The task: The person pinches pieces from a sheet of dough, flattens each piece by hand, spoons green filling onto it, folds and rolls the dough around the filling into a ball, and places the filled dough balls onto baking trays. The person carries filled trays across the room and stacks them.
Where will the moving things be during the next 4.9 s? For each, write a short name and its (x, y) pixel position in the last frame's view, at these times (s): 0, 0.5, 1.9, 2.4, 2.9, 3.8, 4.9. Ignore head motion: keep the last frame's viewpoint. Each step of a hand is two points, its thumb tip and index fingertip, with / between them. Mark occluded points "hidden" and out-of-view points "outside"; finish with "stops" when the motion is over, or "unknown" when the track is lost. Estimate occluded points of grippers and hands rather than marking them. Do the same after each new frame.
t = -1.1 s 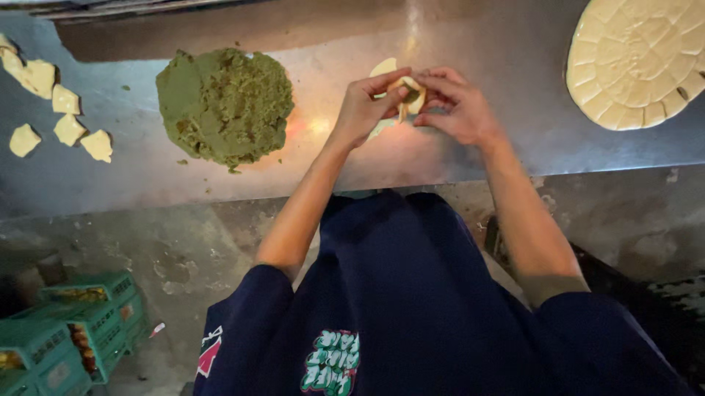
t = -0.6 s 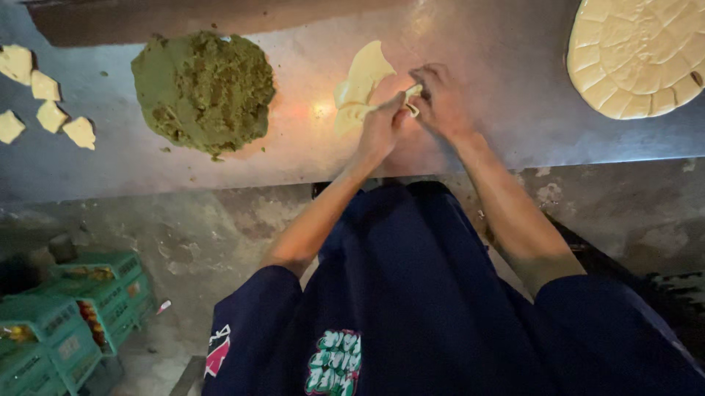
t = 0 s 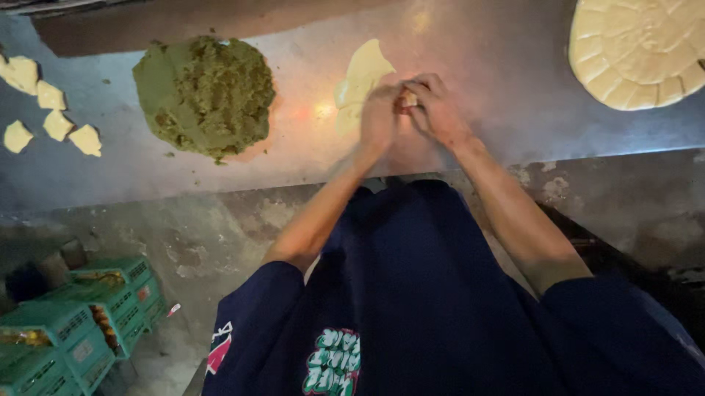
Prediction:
small dough piece: (409, 98) (429, 86) (425, 87) hidden hidden hidden hidden
small dough piece: hidden hidden (315, 144) (270, 137) (228, 160) (240, 151) (253, 92)
left hand: (402, 101)/(407, 80) (360, 100)/(349, 82) (317, 154)/(305, 148) (278, 139)/(275, 121) (225, 161)/(225, 139) (235, 154)/(234, 140) (236, 83)/(250, 79)
right hand: (414, 105)/(409, 90) (434, 87)/(437, 80) (410, 39)/(418, 9) (388, 82)/(384, 60) (249, 22)/outside (241, 51)/(238, 35) (274, 87)/(276, 73)

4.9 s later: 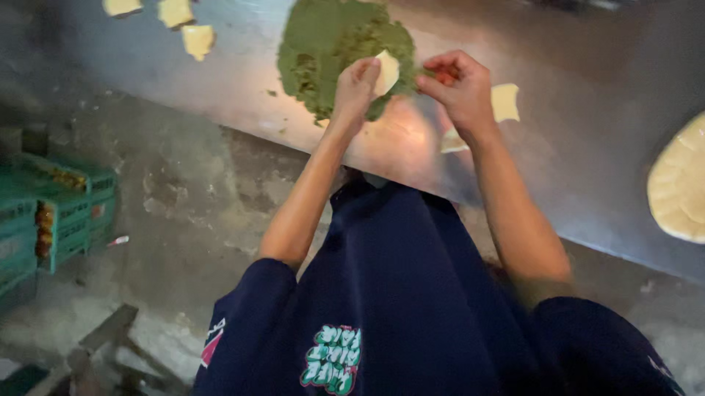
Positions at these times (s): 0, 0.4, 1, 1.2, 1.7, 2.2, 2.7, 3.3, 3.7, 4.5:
small dough piece: (384, 73) (488, 89) (516, 149) (515, 157) (519, 157) (523, 151) (537, 148) stops
small dough piece: hidden hidden hidden hidden hidden hidden hidden (423, 150) (354, 160) (380, 149)
pinch of green filling: (425, 76) (492, 97) hidden hidden hidden hidden hidden hidden hidden hidden
left hand: (377, 58)/(386, 60) (483, 95)/(488, 73) (512, 146)/(522, 130) (507, 158)/(520, 139) (515, 159)/(529, 143) (516, 149)/(531, 132) (456, 136)/(451, 116) (427, 157)/(432, 140) (359, 152)/(373, 141) (375, 147)/(381, 127)
right hand: (418, 79)/(426, 68) (499, 104)/(511, 81) (525, 155)/(529, 148) (521, 155)/(530, 141) (524, 157)/(529, 154) (527, 158)/(533, 142) (542, 143)/(548, 144) (546, 155)/(549, 146) (546, 150)/(552, 141) (555, 111)/(562, 87)

